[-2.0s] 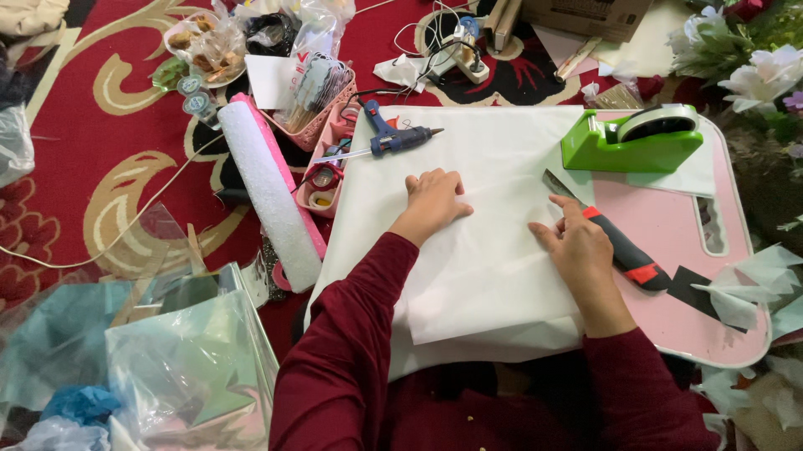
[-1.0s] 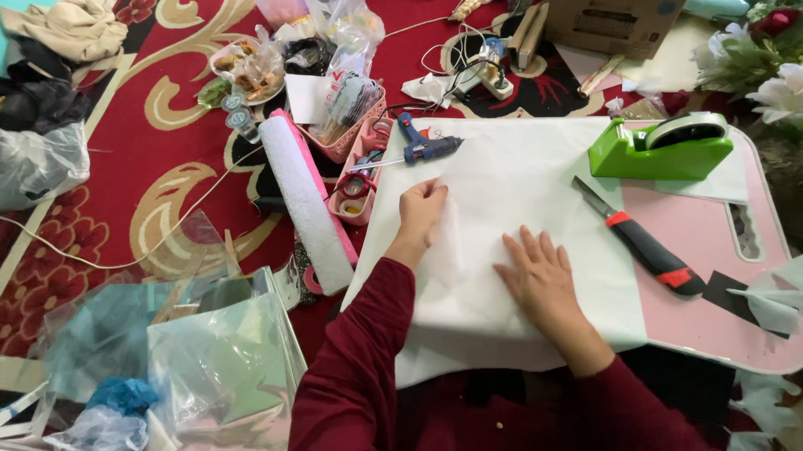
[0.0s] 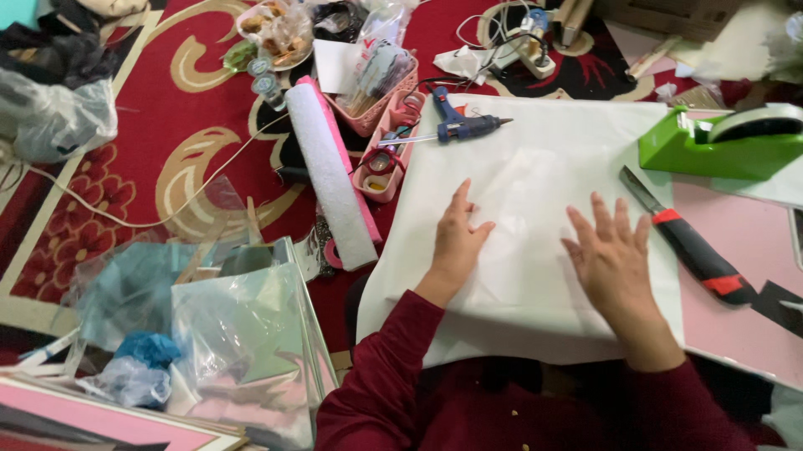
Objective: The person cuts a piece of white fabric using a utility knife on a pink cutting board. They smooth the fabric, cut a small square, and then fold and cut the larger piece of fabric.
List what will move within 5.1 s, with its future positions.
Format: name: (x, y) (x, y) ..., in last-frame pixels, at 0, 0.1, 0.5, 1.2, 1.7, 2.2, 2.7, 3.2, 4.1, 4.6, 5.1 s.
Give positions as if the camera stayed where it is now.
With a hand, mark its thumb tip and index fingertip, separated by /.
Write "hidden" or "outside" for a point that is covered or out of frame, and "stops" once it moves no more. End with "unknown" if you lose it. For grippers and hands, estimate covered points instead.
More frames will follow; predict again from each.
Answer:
left hand: (492, 225)/(467, 181) (491, 225)/(467, 180) (510, 235)/(523, 214) (521, 234)/(514, 198) (511, 255)/(507, 212) (496, 242)/(493, 204) (484, 239)/(482, 203) (472, 228)/(477, 197) (481, 234)/(476, 197) (488, 249)/(476, 195) (487, 250)/(476, 196)
right hand: (565, 243)/(571, 210) (541, 250)/(553, 219) (533, 260)/(551, 223) (548, 265)/(557, 226) (544, 267)/(558, 226) (530, 261)/(546, 227) (525, 263)/(542, 228) (535, 253)/(550, 225) stops

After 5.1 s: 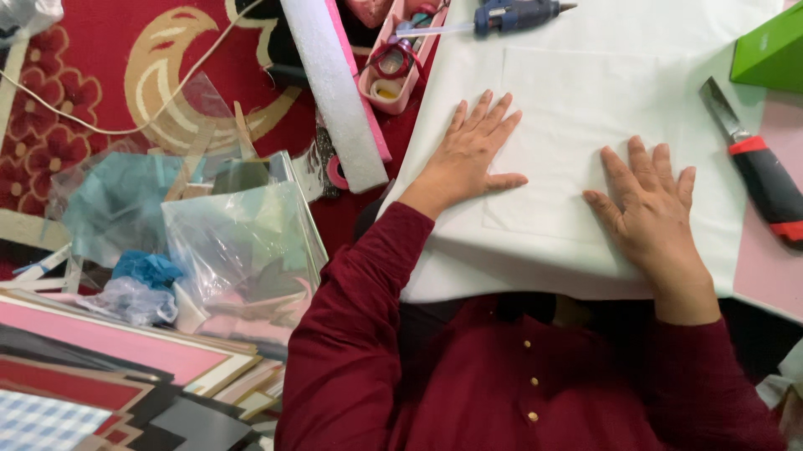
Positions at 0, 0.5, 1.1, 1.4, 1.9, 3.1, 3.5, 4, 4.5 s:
red and black utility knife: (759, 169) (759, 169) (759, 169) (759, 169) (759, 169) (759, 169) (759, 169) (793, 194) (719, 348)
left hand: (525, 179)/(518, 112) (525, 180)/(517, 112) (524, 180)/(517, 113) (524, 179)/(515, 111) (523, 178)/(513, 110) (590, 153)/(577, 96) (585, 136)/(573, 89) stops
right hand: (588, 194)/(605, 150) (588, 195)/(607, 151) (587, 197)/(609, 151) (589, 196)/(608, 150) (587, 193)/(607, 148) (584, 163)/(626, 123) (597, 161)/(643, 113) (781, 214)/outside (709, 375)/(737, 339)

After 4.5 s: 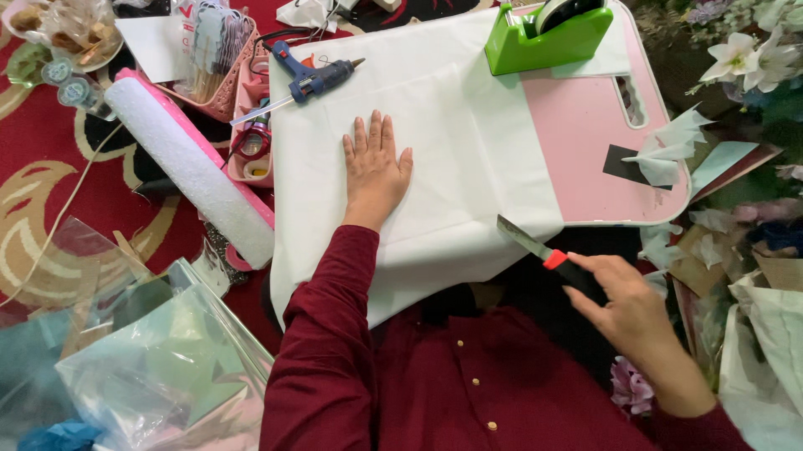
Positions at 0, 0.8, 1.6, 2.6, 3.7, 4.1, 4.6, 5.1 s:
red and black utility knife: (567, 268) (517, 232) (547, 251) (521, 230) (541, 220) (521, 194) (515, 187) (532, 197)
right hand: (570, 292)/(572, 255) (510, 257)/(525, 224) (541, 271)/(554, 246) (520, 252)/(524, 222) (538, 241)/(548, 214) (523, 213)/(525, 181) (511, 208)/(521, 180) (526, 216)/(539, 190)

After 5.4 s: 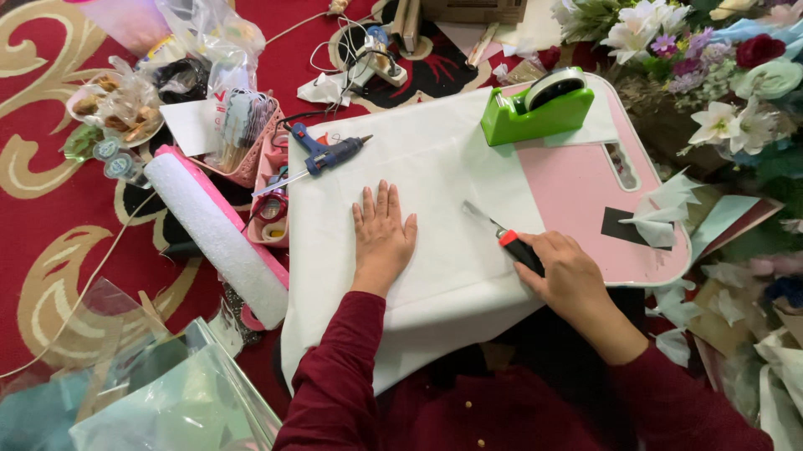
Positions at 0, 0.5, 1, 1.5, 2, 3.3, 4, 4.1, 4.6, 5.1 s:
red and black utility knife: (517, 247) (510, 231) (517, 236) (497, 213) (503, 212) (498, 190) (484, 178) (484, 177) (498, 174) (482, 171)
right hand: (518, 267)/(522, 238) (510, 249)/(516, 223) (516, 255)/(520, 227) (499, 231)/(499, 202) (505, 230)/(507, 203) (498, 208)/(502, 182) (487, 196)/(485, 168) (488, 195)/(486, 168) (502, 191)/(503, 169) (487, 187)/(484, 161)

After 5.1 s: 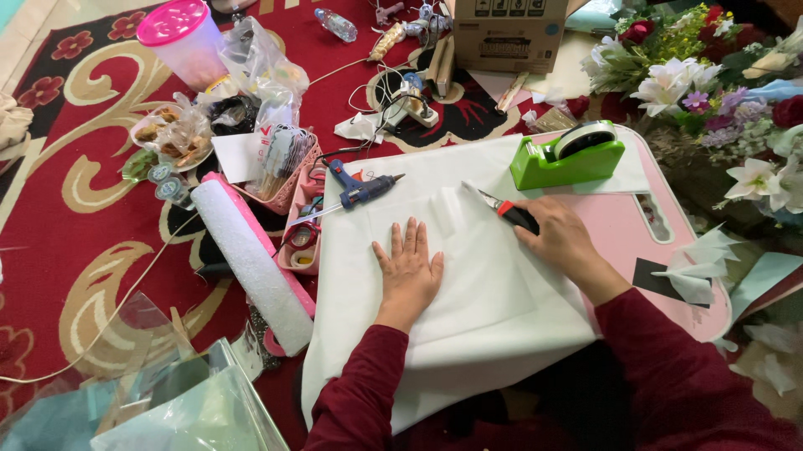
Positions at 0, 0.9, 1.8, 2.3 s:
red and black utility knife: (513, 214) (514, 208) (528, 212) (591, 238)
right hand: (517, 230)/(515, 205) (518, 225)/(517, 200) (530, 229)/(534, 205) (592, 253)/(600, 228)

